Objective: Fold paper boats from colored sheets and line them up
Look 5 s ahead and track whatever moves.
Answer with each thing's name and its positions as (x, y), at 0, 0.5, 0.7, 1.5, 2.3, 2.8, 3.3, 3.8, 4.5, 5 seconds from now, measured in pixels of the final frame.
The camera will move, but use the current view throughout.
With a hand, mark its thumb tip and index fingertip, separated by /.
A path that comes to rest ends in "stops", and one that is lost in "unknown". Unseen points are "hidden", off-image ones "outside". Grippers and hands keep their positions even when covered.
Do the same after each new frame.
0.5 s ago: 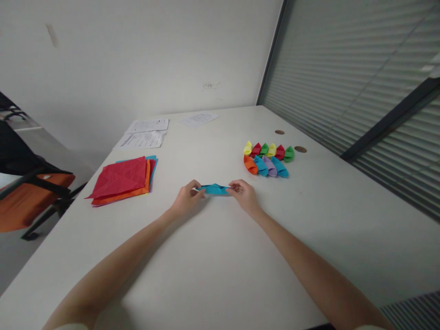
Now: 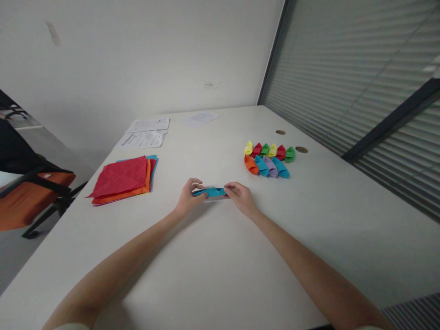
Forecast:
left hand: (208, 193)/(202, 184) (211, 194)/(209, 191) (211, 196)/(209, 197) (208, 191)/(201, 181) (207, 188)/(205, 183) (208, 188)/(205, 185) (205, 191)/(204, 188) (202, 189)/(205, 190) (203, 189)/(203, 187) (205, 195)/(207, 193)

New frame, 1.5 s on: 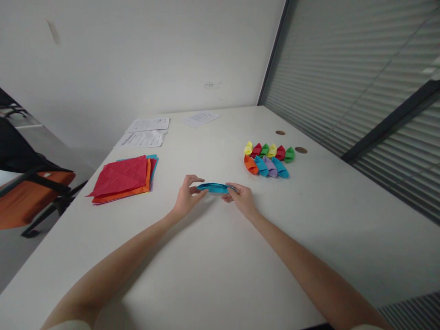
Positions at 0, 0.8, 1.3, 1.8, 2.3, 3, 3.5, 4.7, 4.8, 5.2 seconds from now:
left hand: (208, 190)/(201, 180) (207, 187)/(204, 183) (207, 187)/(205, 184) (205, 190)/(203, 187) (202, 189)/(205, 189) (203, 188)/(203, 186) (205, 195)/(207, 192) (201, 198)/(203, 201) stops
right hand: (225, 187)/(223, 184) (225, 187)/(224, 185) (224, 188)/(223, 186) (227, 186)/(226, 184) (227, 187)/(225, 184) (222, 190)/(221, 188) (225, 196)/(224, 188) (227, 198)/(224, 200) (228, 198)/(224, 202) (224, 200)/(221, 200)

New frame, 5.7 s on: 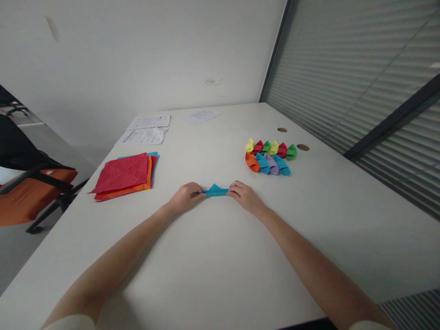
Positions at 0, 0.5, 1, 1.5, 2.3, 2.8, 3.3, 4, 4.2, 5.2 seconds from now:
blue folded paper boat: (215, 191) (216, 188) (215, 190) (217, 189) (211, 184) (216, 160) (222, 162) (218, 166) (208, 153) (213, 157)
left hand: (206, 196)/(203, 197) (208, 191)/(201, 192) (209, 194)/(200, 197) (205, 192)/(201, 192) (212, 189)/(213, 186) (217, 159)/(221, 155) (213, 166)/(218, 159) (210, 160)/(211, 159) (193, 149)/(194, 149) (205, 158)/(192, 159)
right hand: (227, 192)/(226, 195) (227, 189)/(229, 191) (225, 190)/(229, 190) (228, 188)/(232, 188) (212, 190)/(210, 187) (218, 155)/(216, 156) (212, 161)/(212, 162) (220, 156)/(228, 151) (221, 160)/(226, 150) (227, 154)/(233, 145)

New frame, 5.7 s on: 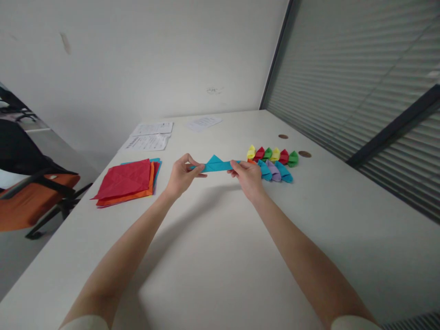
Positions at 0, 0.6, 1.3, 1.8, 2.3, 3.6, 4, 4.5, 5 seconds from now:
blue folded paper boat: (215, 165) (214, 168) (215, 179) (216, 187) (217, 185) (218, 174) (217, 176) (216, 180) (212, 185)
left hand: (207, 166)/(195, 165) (210, 168)/(211, 166) (211, 180)/(214, 181) (212, 189)/(212, 192) (214, 191)/(211, 195) (212, 174)/(210, 174) (218, 180)/(214, 179) (218, 183)/(213, 184) (215, 183)/(213, 189)
right hand: (230, 161)/(230, 169) (224, 165)/(224, 174) (213, 183)/(215, 175) (218, 189)/(217, 191) (221, 185)/(227, 188) (227, 169)/(230, 166) (219, 174)/(221, 176) (216, 176)/(219, 181) (218, 174)/(228, 184)

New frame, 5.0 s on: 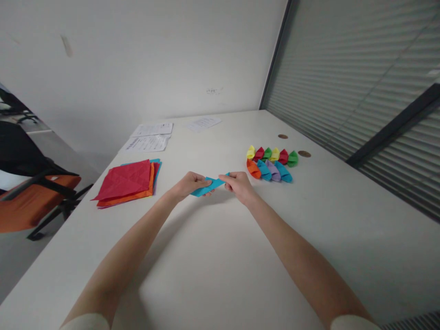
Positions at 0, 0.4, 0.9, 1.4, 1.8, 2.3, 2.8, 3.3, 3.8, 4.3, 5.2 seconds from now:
blue folded paper boat: (211, 185) (211, 184) (213, 178) (217, 177) (216, 177) (220, 186) (213, 182) (214, 183) (214, 183) (215, 182) (215, 186)
left hand: (214, 183)/(212, 189) (213, 182)/(210, 190) (211, 180)/(207, 183) (209, 181)/(205, 183) (205, 180)/(204, 181) (217, 197)/(217, 188) (218, 195)/(217, 186) (215, 196)/(208, 183) (215, 196)/(206, 182) (215, 197)/(212, 183) (203, 189)/(206, 182)
right hand: (217, 175)/(227, 184) (217, 173)/(224, 184) (218, 173)/(222, 182) (222, 174)/(228, 183) (222, 175)/(226, 180) (227, 184)/(227, 181) (218, 192)/(218, 187) (224, 189)/(223, 187) (225, 189)/(223, 186) (218, 193)/(219, 185) (225, 189)/(224, 186)

